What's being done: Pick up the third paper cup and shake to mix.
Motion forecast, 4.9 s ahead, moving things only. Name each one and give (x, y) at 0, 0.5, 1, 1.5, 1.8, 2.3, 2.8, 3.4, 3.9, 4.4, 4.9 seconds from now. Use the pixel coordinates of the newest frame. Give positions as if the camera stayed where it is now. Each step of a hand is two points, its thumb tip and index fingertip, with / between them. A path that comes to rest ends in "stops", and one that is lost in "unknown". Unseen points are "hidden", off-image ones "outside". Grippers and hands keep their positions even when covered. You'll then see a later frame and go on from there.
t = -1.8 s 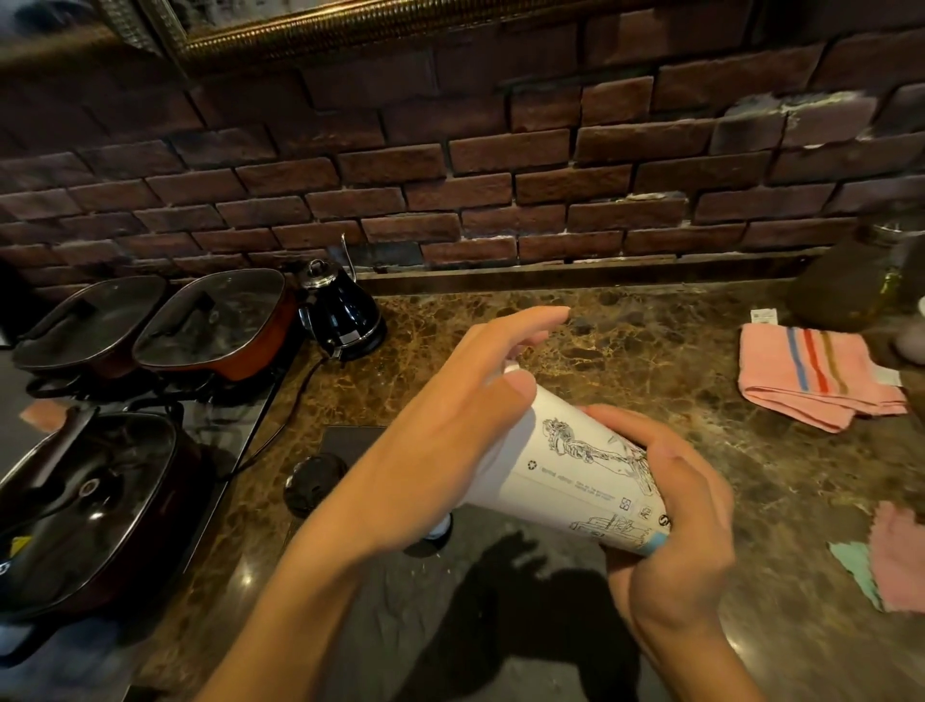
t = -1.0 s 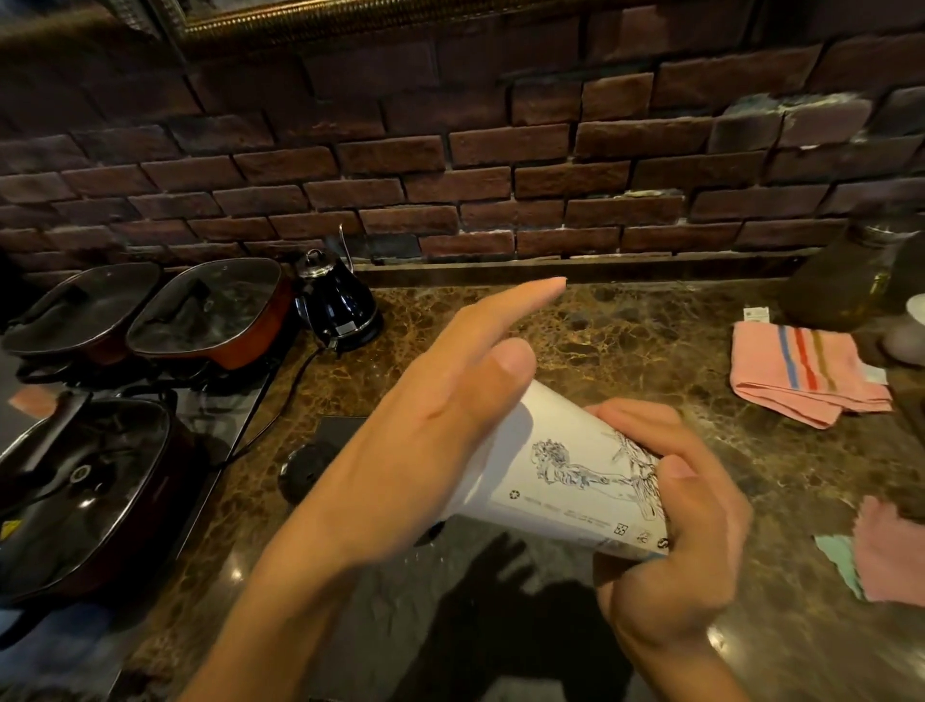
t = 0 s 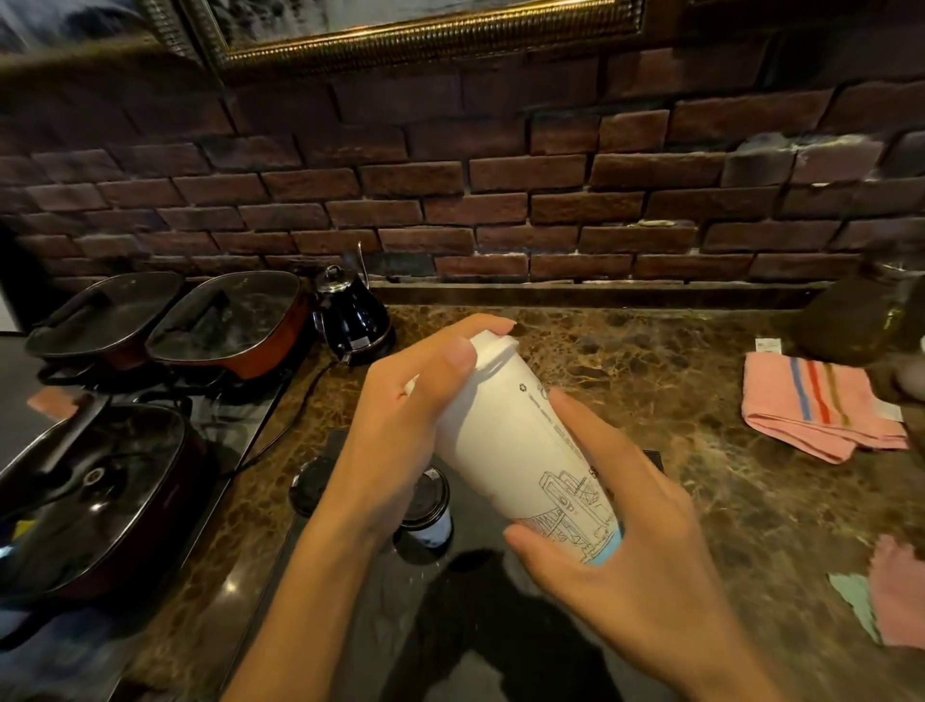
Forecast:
white-lidded printed paper cup: (523, 449) (521, 439) (524, 453) (518, 446) (511, 441) (531, 448) (540, 456) (540, 457) (539, 468) (550, 441) (548, 435)
left hand: (479, 344)/(508, 332) (485, 383)/(492, 328) (488, 381)/(503, 338) (477, 369)/(494, 336) (489, 369)/(501, 335) (504, 379)/(510, 338) (514, 382)/(524, 340) (517, 382)/(524, 337) (522, 387)/(534, 343) (548, 400)/(521, 339) (543, 405)/(501, 335)
right hand: (508, 540)/(552, 380) (544, 484)/(552, 384) (560, 453)/(528, 421) (553, 443)/(512, 426) (503, 532)/(525, 383) (540, 507)/(553, 396) (561, 492)/(547, 406) (564, 493)/(540, 414) (575, 508)/(528, 439) (561, 530)/(578, 385) (536, 560)/(582, 382)

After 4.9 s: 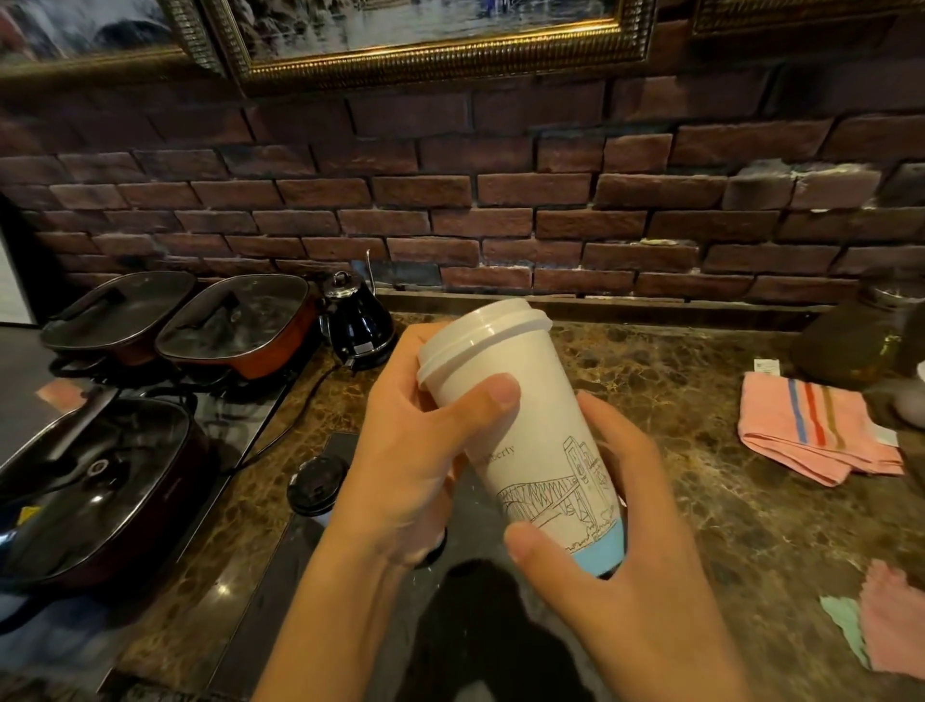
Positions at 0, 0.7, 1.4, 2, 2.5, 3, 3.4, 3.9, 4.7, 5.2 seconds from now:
white-lidded printed paper cup: (532, 434) (531, 435) (530, 433) (530, 449) (528, 444) (520, 447) (508, 447) (497, 480) (509, 526) (510, 528)
left hand: (528, 405)/(494, 340) (518, 417)/(492, 341) (508, 410)/(492, 341) (517, 424)/(498, 339) (515, 426)/(493, 341) (504, 421)/(485, 345) (535, 470)/(514, 396) (516, 517)/(468, 439) (532, 561)/(490, 498) (531, 566)/(488, 500)
right hand: (514, 547)/(567, 386) (514, 537)/(568, 392) (523, 521)/(570, 386) (538, 540)/(562, 404) (543, 535)/(570, 403) (576, 447)/(517, 450) (532, 416)/(514, 390) (511, 479)/(512, 450) (523, 535)/(520, 503) (522, 536)/(522, 505)

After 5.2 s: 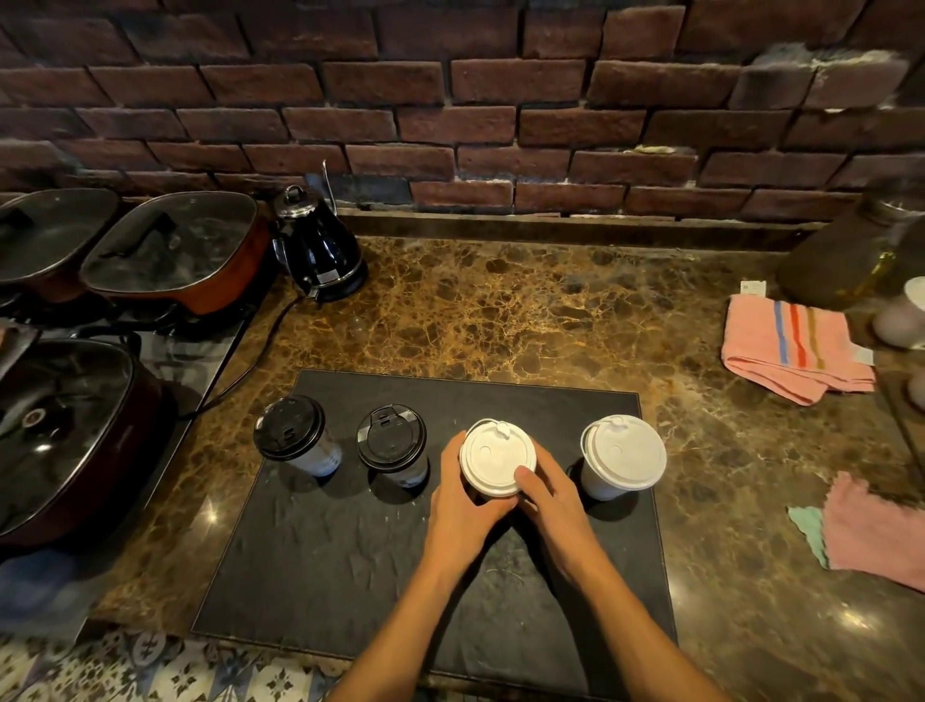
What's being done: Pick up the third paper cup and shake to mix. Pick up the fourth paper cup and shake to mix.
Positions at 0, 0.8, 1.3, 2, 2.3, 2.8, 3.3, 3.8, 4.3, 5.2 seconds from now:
white-lidded printed paper cup: (620, 457) (620, 457) (620, 457) (636, 457) (638, 441) (681, 405) (707, 415) (719, 396) (731, 323) (710, 382)
left hand: (520, 499)/(473, 436) (517, 508)/(451, 437) (574, 558)/(559, 537) (661, 483)/(654, 425) (654, 461)/(647, 412) (675, 298)/(631, 328) (670, 264)/(728, 254) (661, 224)/(672, 200) (676, 202)/(694, 159) (660, 287)/(656, 245)
right hand: (510, 471)/(509, 439) (517, 468)/(520, 443) (606, 554)/(611, 527) (614, 483)/(620, 455) (607, 477)/(613, 452) (671, 441)/(679, 377) (814, 410)/(754, 366) (845, 407)/(789, 341) (780, 318)/(715, 277) (645, 475)/(697, 308)

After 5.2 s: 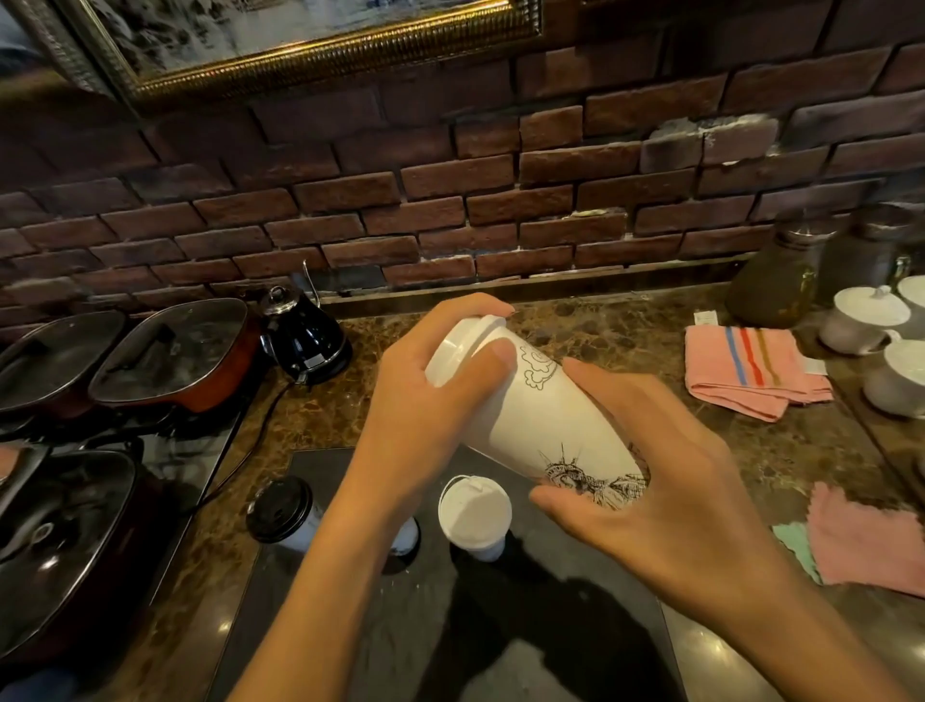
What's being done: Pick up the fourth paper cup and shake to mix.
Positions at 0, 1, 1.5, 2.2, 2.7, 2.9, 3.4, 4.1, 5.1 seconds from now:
white-lidded printed paper cup: (538, 417) (551, 434) (539, 403) (516, 412) (512, 409) (501, 409) (499, 406) (508, 417) (557, 432)
left hand: (511, 349)/(515, 315) (531, 366)/(534, 320) (509, 373)/(495, 300) (491, 389)/(471, 307) (495, 386)/(463, 308) (500, 392)/(455, 312) (497, 393)/(450, 308) (488, 399)/(453, 322) (561, 423)/(513, 353)
right hand: (532, 500)/(555, 359) (556, 497)/(549, 389) (633, 453)/(547, 415) (622, 470)/(522, 441) (592, 463)/(514, 431) (551, 459)/(519, 410) (562, 451)/(501, 424) (514, 472)/(531, 407) (610, 438)/(549, 451)

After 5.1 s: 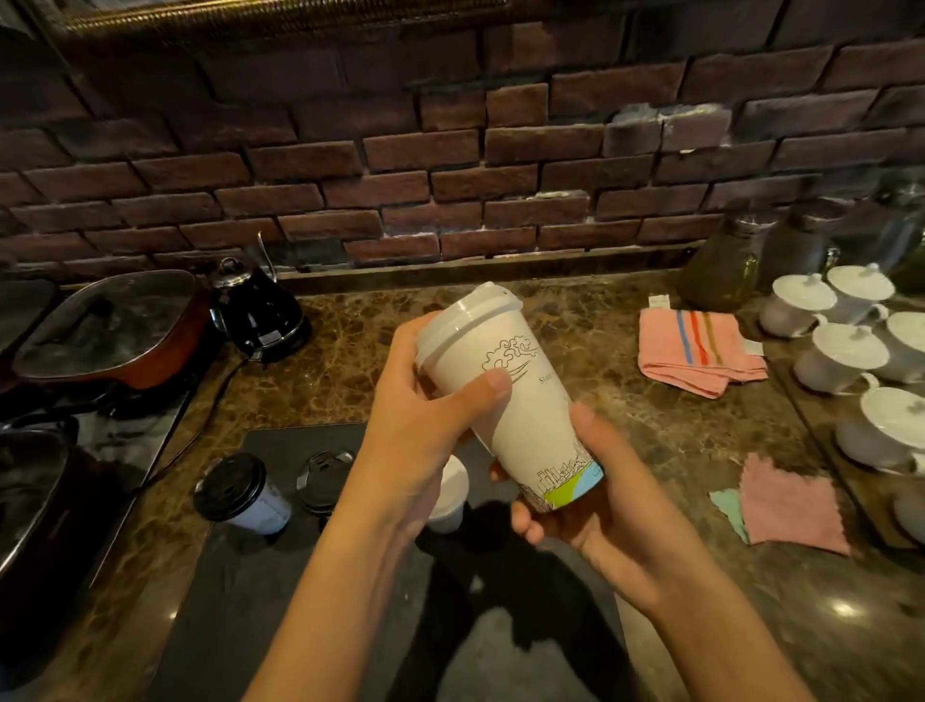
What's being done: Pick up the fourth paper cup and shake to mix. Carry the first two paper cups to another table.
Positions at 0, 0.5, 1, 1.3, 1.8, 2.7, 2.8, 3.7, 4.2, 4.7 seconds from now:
white-lidded printed paper cup: (510, 398) (550, 412) (553, 460) (545, 475) (543, 488) stops
left hand: (513, 387)/(469, 319) (586, 453)/(548, 375) (573, 473)/(526, 426) (545, 504)/(518, 454) (554, 520)/(514, 469) (429, 640)/(405, 591) (397, 641)/(372, 588) (233, 564)/(188, 525) (262, 523)/(224, 475) (264, 512)/(230, 471)
right hand: (559, 399)/(503, 416) (588, 400)/(559, 377) (574, 451)/(560, 425) (565, 479)/(554, 452) (562, 494)/(557, 467) (535, 615)/(537, 588) (499, 627)/(502, 594) (298, 575)/(336, 536) (298, 518)/(368, 479) (307, 507)/(366, 464)

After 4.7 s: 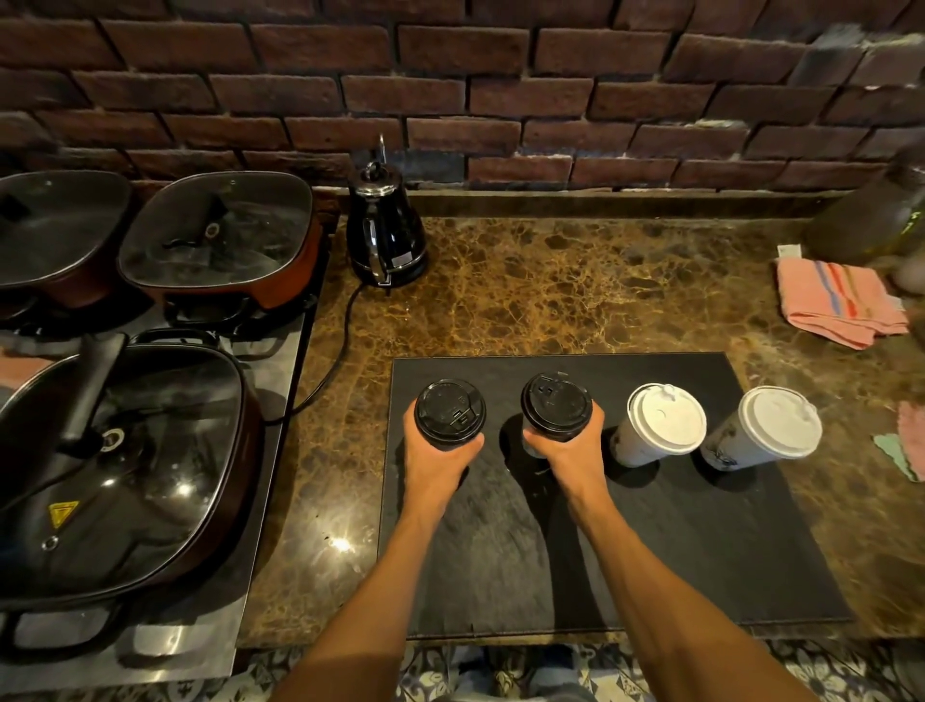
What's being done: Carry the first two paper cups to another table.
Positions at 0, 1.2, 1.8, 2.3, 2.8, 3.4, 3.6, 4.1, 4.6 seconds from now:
black-lidded paper cup: (449, 417) outside hidden hidden hidden hidden hidden hidden hidden
black-lidded paper cup: (555, 412) (351, 514) hidden hidden hidden hidden hidden hidden hidden
left hand: (485, 441)/(430, 399) (298, 674)/outside unknown
right hand: (520, 438)/(570, 397) (352, 595)/(352, 486) unknown

